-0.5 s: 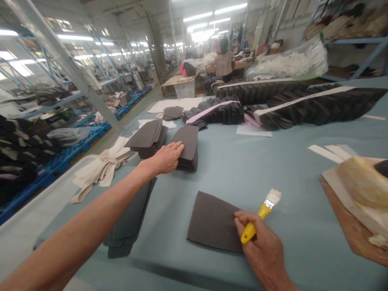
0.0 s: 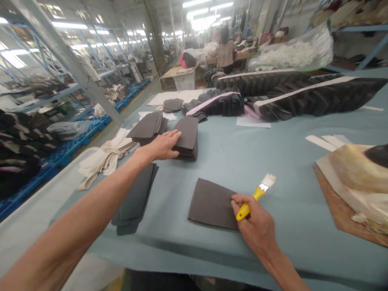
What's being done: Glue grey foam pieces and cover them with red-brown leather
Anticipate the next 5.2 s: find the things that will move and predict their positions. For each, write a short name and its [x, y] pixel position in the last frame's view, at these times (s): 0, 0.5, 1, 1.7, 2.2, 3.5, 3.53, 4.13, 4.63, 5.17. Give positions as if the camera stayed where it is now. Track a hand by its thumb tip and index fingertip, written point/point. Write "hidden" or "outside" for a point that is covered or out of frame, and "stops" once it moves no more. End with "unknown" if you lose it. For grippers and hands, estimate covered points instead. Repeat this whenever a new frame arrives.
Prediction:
yellow-handled glue brush: [257, 195] [261, 195] [255, 214] [259, 197] [243, 187] [219, 162] [218, 162] [210, 157] [216, 156] [213, 156]
left hand: [176, 151]/[181, 132] [125, 190]/[127, 173] [193, 215]/[198, 207] [196, 204]/[199, 197] [196, 204]/[198, 197] [196, 206]/[203, 194] stops
right hand: [234, 200]/[235, 198] [234, 204]/[239, 198] [245, 219]/[243, 217] [257, 200]/[249, 192] [234, 194]/[230, 188] [215, 153]/[218, 163] [213, 152]/[217, 163] [201, 147]/[209, 160] [208, 148]/[211, 161] [205, 148]/[208, 162]

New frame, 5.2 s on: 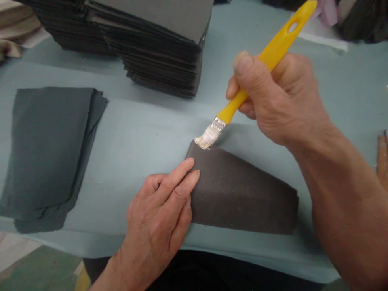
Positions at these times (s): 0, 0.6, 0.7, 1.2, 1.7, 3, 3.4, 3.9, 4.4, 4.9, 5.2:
yellow-handled glue brush: [250, 84] [281, 93] [288, 95] [321, 108] [371, 121] outside [387, 192] [288, 272] outside outside outside
left hand: [184, 193]/[198, 174] [181, 193]/[199, 172] [181, 194]/[199, 172] [181, 192]/[202, 170] [179, 191]/[217, 170] [183, 192]/[205, 171] [182, 195]/[201, 178] [177, 196]/[199, 184] stops
right hand: [227, 55]/[232, 103] [250, 71]/[254, 116] [256, 73]/[262, 118] [281, 87]/[292, 131] [310, 99]/[321, 146] outside unknown

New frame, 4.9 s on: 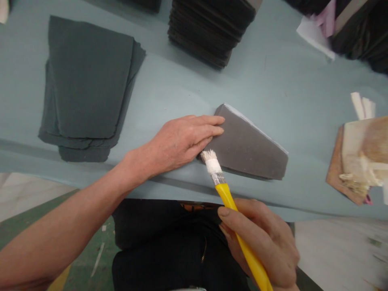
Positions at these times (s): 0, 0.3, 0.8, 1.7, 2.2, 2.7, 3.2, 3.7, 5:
yellow-handled glue brush: [233, 217] [230, 217] [237, 217] [232, 219] [255, 228] [253, 223] [275, 230] [297, 233] hidden
left hand: [209, 139]/[224, 136] [210, 139]/[224, 136] [210, 138]/[224, 135] [211, 139]/[226, 136] [212, 139]/[227, 135] [213, 139]/[227, 133] [213, 138]/[230, 132] [214, 140]/[244, 132] [212, 139]/[244, 128]
right hand: [228, 207]/[216, 211] [228, 206]/[214, 202] [238, 210]/[223, 206] [224, 207]/[214, 205] [243, 213]/[237, 208] [244, 210]/[235, 206] [261, 214]/[257, 210] [283, 217]/[278, 212] unknown

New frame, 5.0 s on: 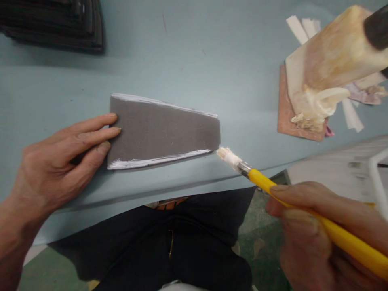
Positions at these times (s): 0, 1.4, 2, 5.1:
yellow-handled glue brush: hidden [275, 199] [245, 207] hidden
left hand: [110, 149]/[123, 128] [109, 149]/[123, 128] [108, 150]/[124, 131] outside

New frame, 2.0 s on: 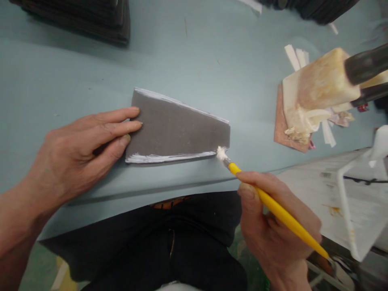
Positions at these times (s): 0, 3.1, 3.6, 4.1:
left hand: [128, 142]/[147, 125] outside unknown

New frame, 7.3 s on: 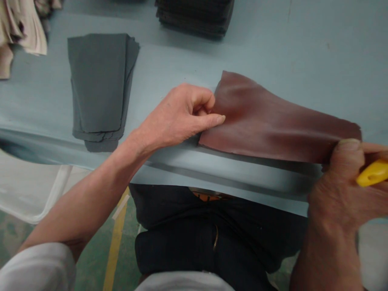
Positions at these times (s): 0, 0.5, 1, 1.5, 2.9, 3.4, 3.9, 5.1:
yellow-handled glue brush: [375, 173] [377, 170] [382, 163] hidden outside outside outside outside
red-brown leather piece with dark grey back: [276, 123] [276, 122] [274, 121] [274, 121] [268, 116] [274, 118] [274, 119] [265, 118]

